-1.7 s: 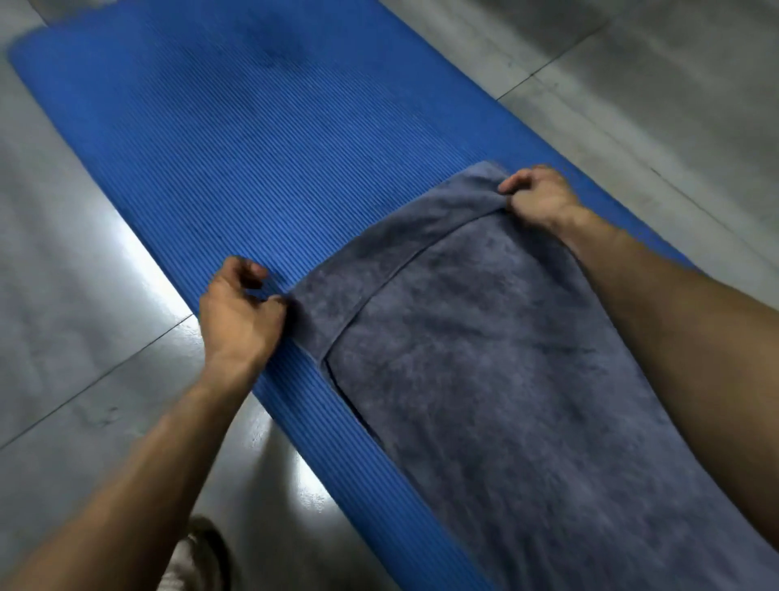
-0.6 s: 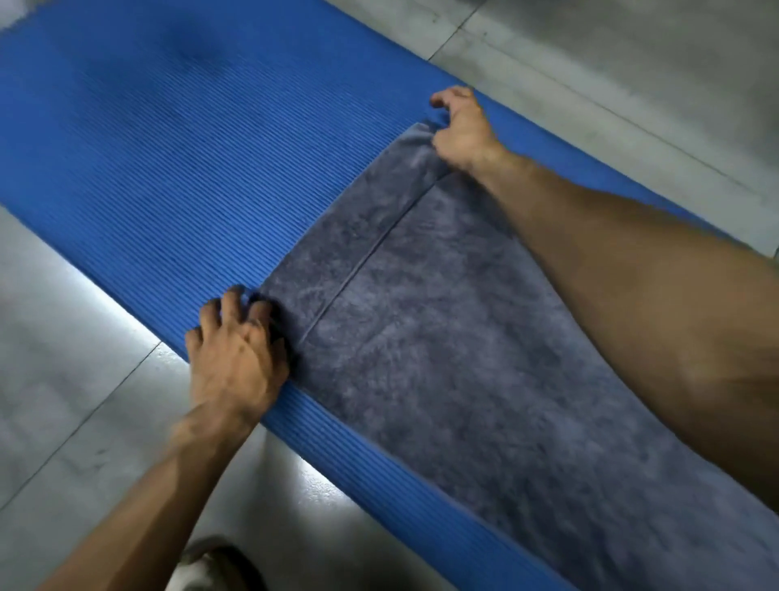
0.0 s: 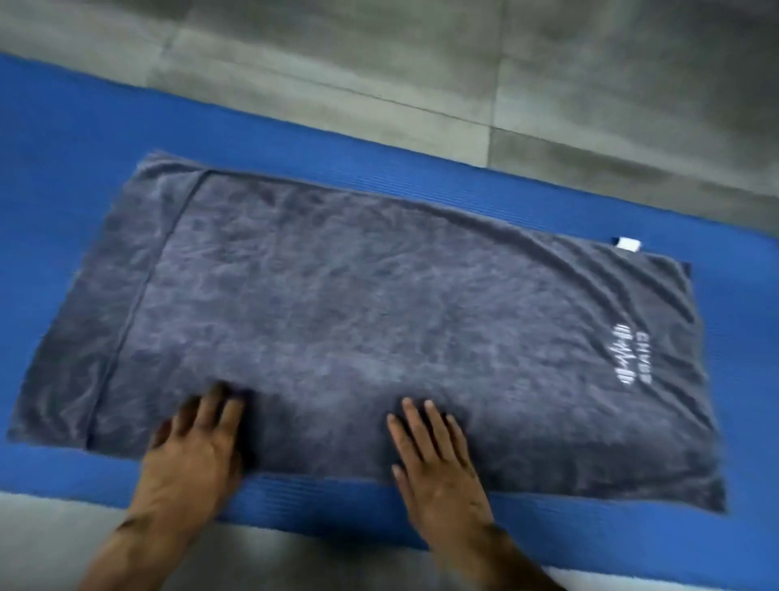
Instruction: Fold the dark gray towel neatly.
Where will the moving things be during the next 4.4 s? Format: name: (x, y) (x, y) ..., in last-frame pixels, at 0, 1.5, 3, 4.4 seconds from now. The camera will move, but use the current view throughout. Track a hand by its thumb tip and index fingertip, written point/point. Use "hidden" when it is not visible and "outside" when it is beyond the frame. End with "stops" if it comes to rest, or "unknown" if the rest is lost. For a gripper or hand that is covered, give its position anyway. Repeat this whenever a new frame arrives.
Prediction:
dark gray towel: (371, 335) (371, 335) (391, 309) (465, 360)
left hand: (240, 458)/(234, 423) (468, 543)/(517, 497) (84, 370)/(69, 376) (504, 502)/(516, 500)
right hand: (397, 470)/(395, 422) (663, 305)/(680, 285) (159, 287)/(167, 269) (498, 269)/(500, 239)

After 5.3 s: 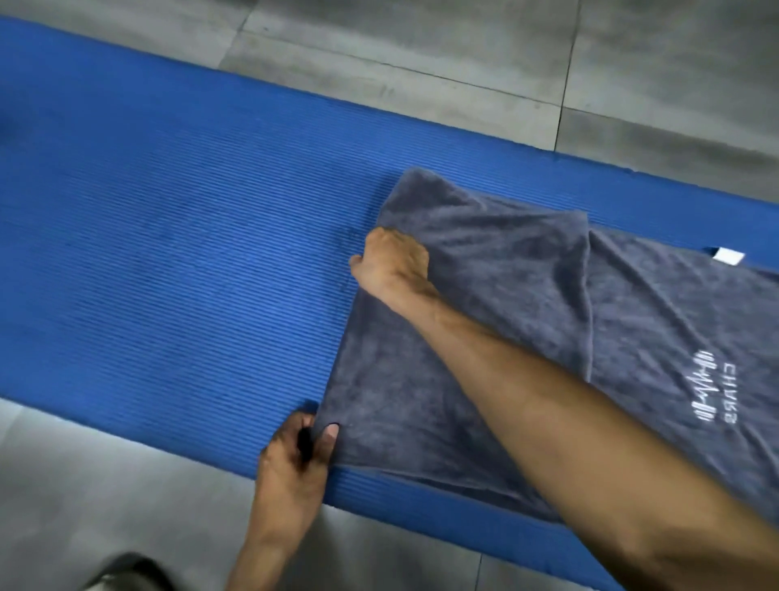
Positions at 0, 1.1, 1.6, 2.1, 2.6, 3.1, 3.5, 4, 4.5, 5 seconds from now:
dark gray towel: (536, 341) (426, 337) (488, 346) (511, 353) (505, 352) (500, 349) (500, 349) (500, 349) (495, 343) (497, 343)
left hand: (337, 424)/(327, 432) (431, 496)/(429, 464) (627, 573)/(631, 551) outside/(733, 570) (685, 507)/(682, 496) (447, 220)/(437, 183) (471, 369)/(470, 330) (429, 435)/(426, 388) (357, 456)/(354, 416) (341, 444)/(328, 424)
right hand: (357, 251)/(373, 249) (448, 210)/(448, 202) (629, 222)/(619, 203) (685, 257)/(681, 240) (687, 290)/(682, 268) (565, 324)/(578, 294) (563, 323)/(578, 292) (616, 285)/(630, 260) (661, 521)/(693, 498) (678, 512)/(689, 514)

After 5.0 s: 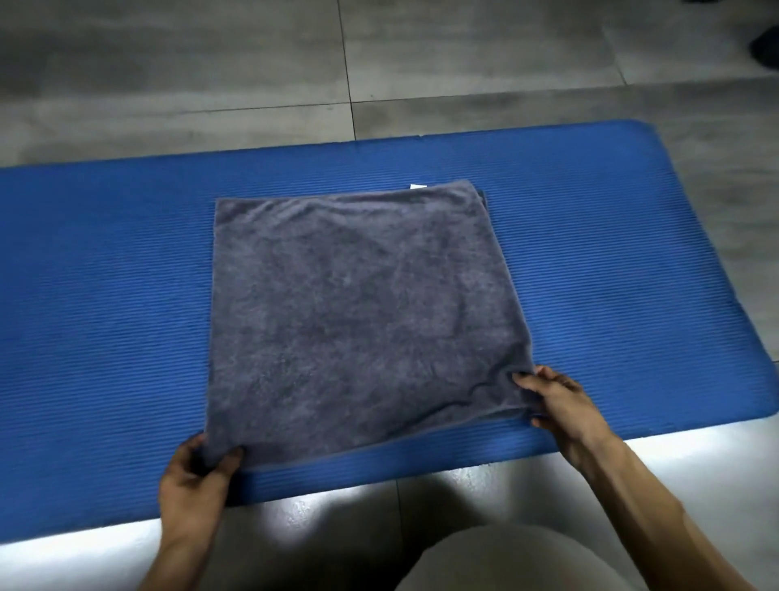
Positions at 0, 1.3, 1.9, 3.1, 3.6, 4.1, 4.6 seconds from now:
dark gray towel: (363, 311) (364, 297) (379, 366) (376, 338) (377, 341) (415, 327) (448, 324)
left hand: (243, 447)/(227, 436) (243, 421)/(256, 374) (255, 456)/(265, 429) (220, 297)/(217, 293) (250, 381)/(227, 368) (380, 356)/(364, 309) (342, 377)/(335, 345)
right hand: (510, 377)/(517, 374) (500, 365)/(491, 340) (530, 424)/(513, 385) (493, 266)/(487, 259) (452, 335)/(458, 298) (397, 293)/(397, 260) (467, 322)/(475, 290)

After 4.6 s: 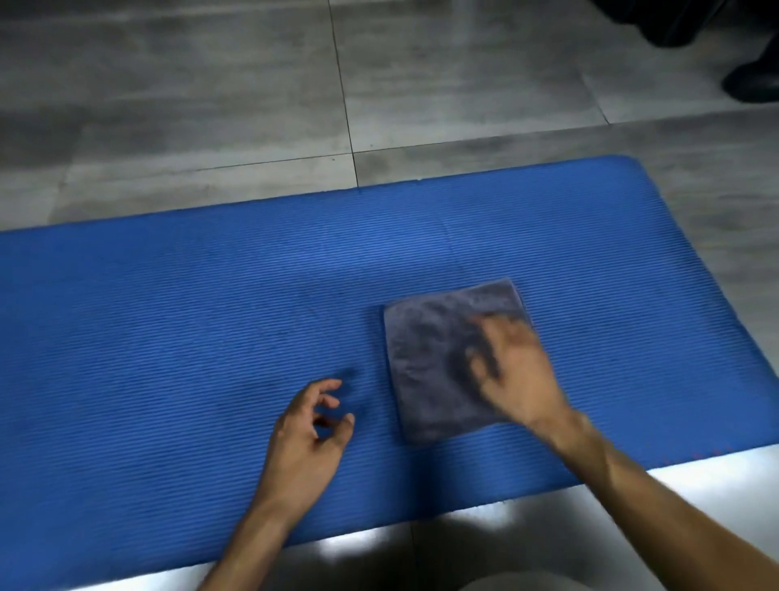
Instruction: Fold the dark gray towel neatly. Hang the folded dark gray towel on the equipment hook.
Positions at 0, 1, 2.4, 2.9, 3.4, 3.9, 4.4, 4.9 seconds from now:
dark gray towel: (453, 359) (463, 361) (432, 393) (358, 247) hidden hidden hidden hidden
left hand: (352, 416)/(344, 385) (393, 461)/(423, 416) (407, 432)/(392, 398) (189, 286)/(171, 219) unknown
right hand: (472, 356)/(477, 325) (540, 411)/(530, 376) (404, 361)/(397, 318) (399, 246)/(397, 197) unknown

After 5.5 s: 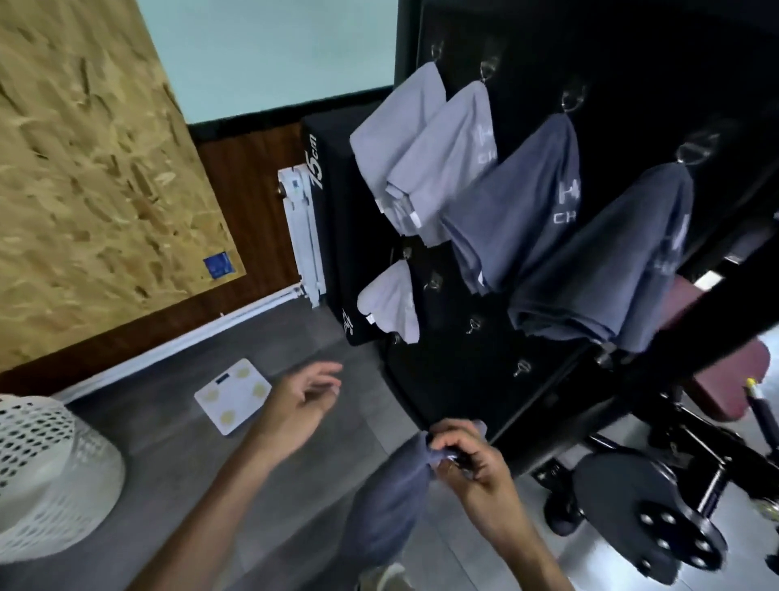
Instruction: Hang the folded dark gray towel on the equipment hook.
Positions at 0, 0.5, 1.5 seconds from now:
dark gray towel: (392, 502) (362, 354) (412, 326)
left hand: (338, 391)/(347, 372) (394, 327)/(401, 309) (420, 299)/(425, 296)
right hand: (431, 457)/(427, 451) (396, 331)/(393, 318) (432, 301)/(432, 297)

